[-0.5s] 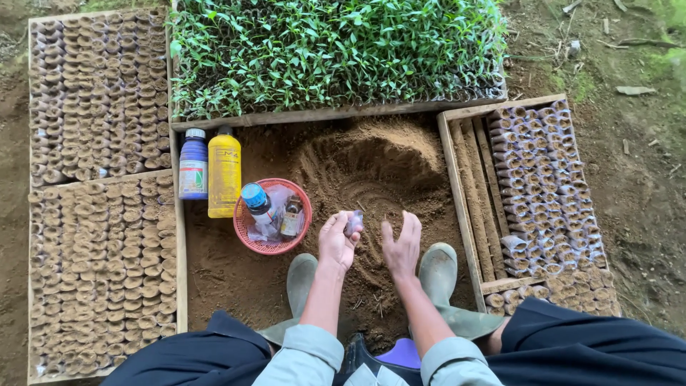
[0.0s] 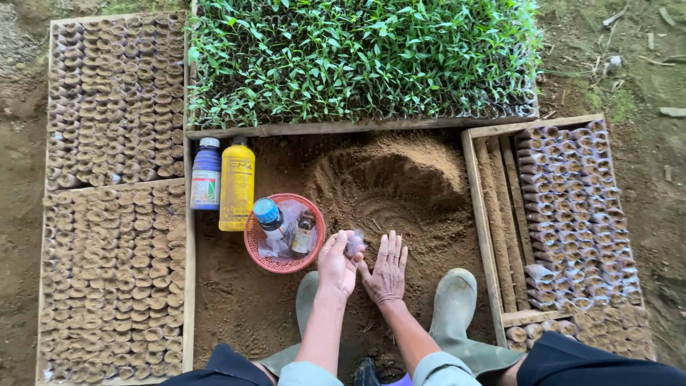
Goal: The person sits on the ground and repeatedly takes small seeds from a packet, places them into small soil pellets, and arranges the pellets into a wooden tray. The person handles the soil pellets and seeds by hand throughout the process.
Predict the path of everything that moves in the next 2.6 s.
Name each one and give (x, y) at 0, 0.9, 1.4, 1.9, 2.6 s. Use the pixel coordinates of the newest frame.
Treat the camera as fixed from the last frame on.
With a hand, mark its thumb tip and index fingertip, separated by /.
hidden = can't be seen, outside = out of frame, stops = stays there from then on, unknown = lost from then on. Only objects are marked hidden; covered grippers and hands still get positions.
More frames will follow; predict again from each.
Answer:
small translucent plastic bag: (355, 243) (359, 234) (360, 241) (366, 245) (393, 240)
left hand: (340, 230)/(346, 234) (345, 221)/(351, 224) (346, 226)/(352, 230) (353, 230)/(359, 235) (382, 223)/(387, 227)
right hand: (356, 260)/(386, 235) (353, 213)/(349, 200) (390, 217)/(395, 201) (398, 231)/(389, 226) (422, 237)/(419, 229)

